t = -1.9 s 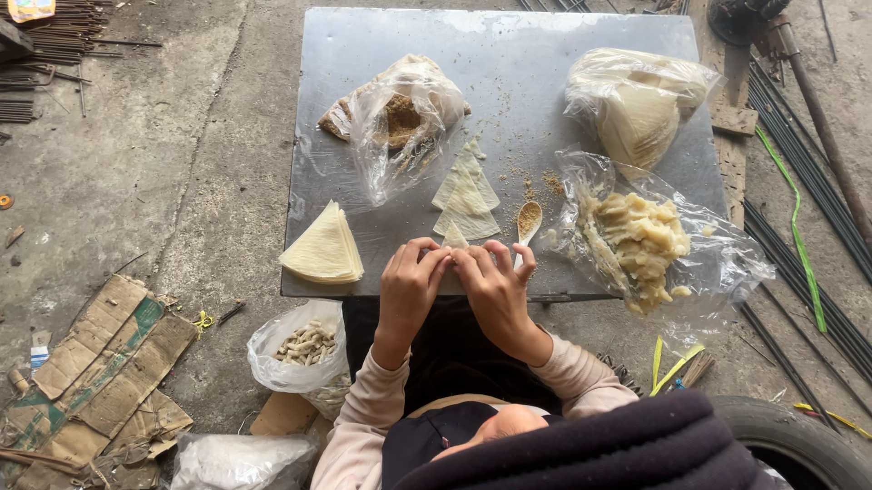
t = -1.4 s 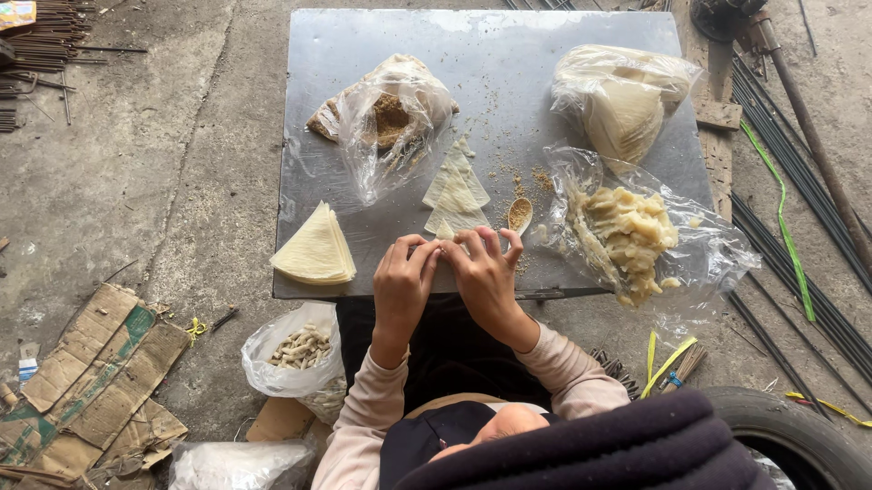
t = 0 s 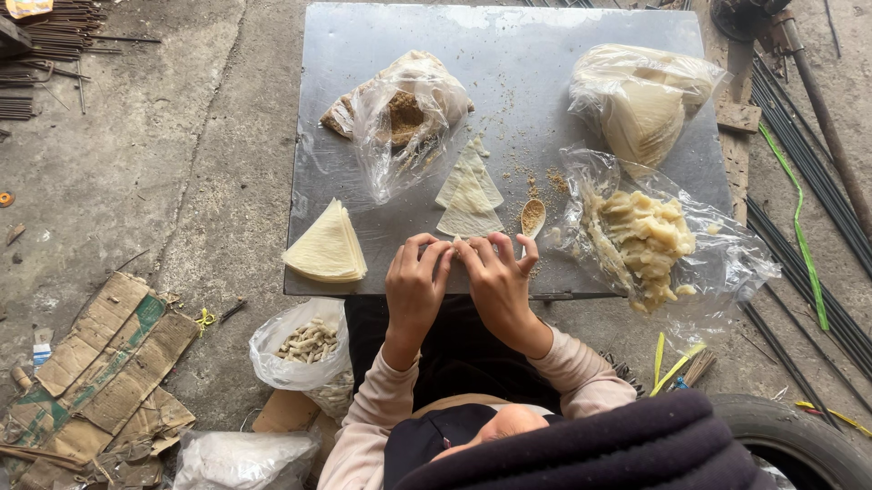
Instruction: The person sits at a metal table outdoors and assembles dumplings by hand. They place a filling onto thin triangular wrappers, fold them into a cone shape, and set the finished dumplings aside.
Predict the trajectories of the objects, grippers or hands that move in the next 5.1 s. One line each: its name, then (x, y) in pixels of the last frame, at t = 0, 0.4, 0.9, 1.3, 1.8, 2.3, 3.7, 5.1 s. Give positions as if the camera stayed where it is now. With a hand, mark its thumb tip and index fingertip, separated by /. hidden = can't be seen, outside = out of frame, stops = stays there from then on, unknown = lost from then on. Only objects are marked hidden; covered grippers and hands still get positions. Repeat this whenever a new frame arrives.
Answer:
plastic spoon: (531, 223) (531, 223) (531, 223) (531, 223) (531, 223) (531, 223) hidden (501, 251)
thin triangular dumpling wrapper: (455, 242) (453, 250) (453, 246) (455, 246) (460, 244) (289, 356) hidden hidden
thin triangular dumpling wrapper: (470, 220) (470, 220) (470, 220) (470, 220) (470, 220) (470, 220) (476, 226) (458, 254)
left hand: (450, 253)/(446, 243) (450, 254)/(446, 248) (451, 254)/(447, 245) (451, 254)/(447, 240) (454, 255)/(449, 236) (289, 359)/(283, 352) (458, 250)/(454, 236) (448, 283)/(442, 278)
right hand: (466, 254)/(460, 241) (468, 257)/(461, 246) (467, 260)/(459, 245) (468, 256)/(459, 240) (494, 270)/(503, 239) (511, 280)/(528, 245) (429, 100)/(426, 107) (535, 258)/(522, 248)

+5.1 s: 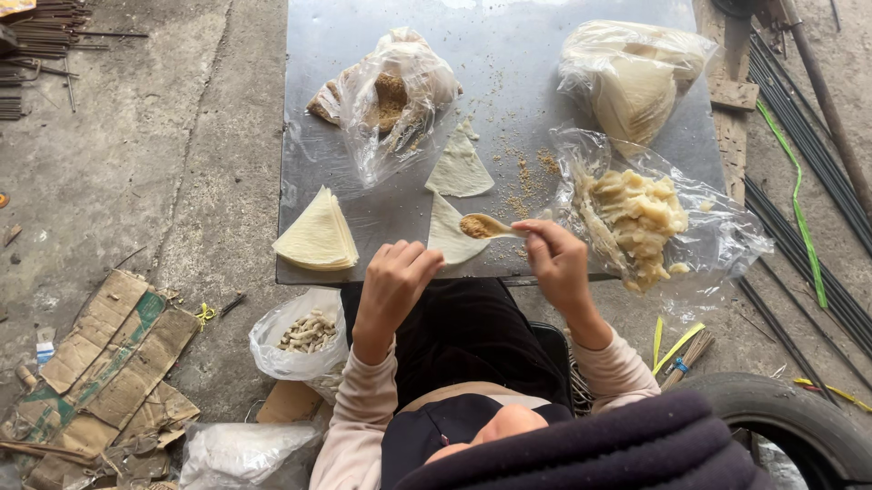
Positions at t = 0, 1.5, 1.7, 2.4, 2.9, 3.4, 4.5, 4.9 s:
thin triangular dumpling wrapper: (452, 234) (445, 244) (441, 243) (433, 233) (433, 225) stops
left hand: (443, 263)/(436, 258) (429, 275)/(437, 261) (427, 278)/(435, 262) (424, 250)/(422, 242) (423, 236)/(420, 225) (427, 244)/(424, 234) (429, 240)/(425, 228) (428, 237)/(423, 230)
right hand: (530, 235)/(516, 226) (502, 255)/(504, 242) (468, 279)/(464, 261) (438, 255)/(438, 249) (437, 231)/(440, 225) stops

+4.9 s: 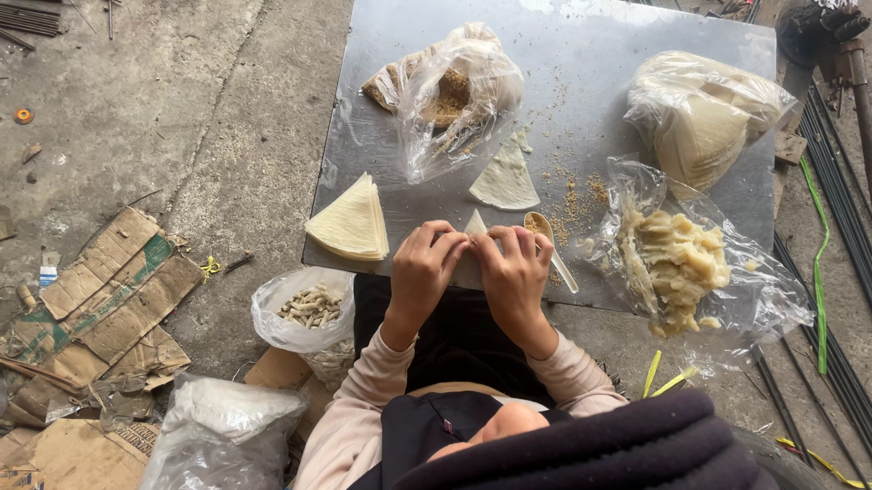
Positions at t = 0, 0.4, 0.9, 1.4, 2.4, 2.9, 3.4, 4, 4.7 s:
plastic spoon: (549, 248) (549, 248) (549, 248) (549, 248) (549, 248) (535, 261) (547, 252) (585, 191) (448, 51)
thin triangular dumpling wrapper: (474, 230) (476, 244) (476, 243) (479, 241) (484, 229) (319, 324) hidden hidden hidden
left hand: (465, 244)/(461, 236) (466, 250)/(460, 245) (468, 251)/(465, 241) (469, 253)/(469, 237) (475, 250)/(480, 223) (314, 335)/(310, 320) (327, 317)/(328, 304) (487, 196)/(487, 186) (483, 187)/(491, 170)
right hand: (472, 245)/(475, 237) (473, 260)/(477, 251) (479, 256)/(477, 244) (482, 253)/(481, 244) (494, 243)/(497, 225) (548, 286)/(552, 279) (548, 274)/(568, 267) (603, 207)/(607, 200) (474, 56)/(474, 61)

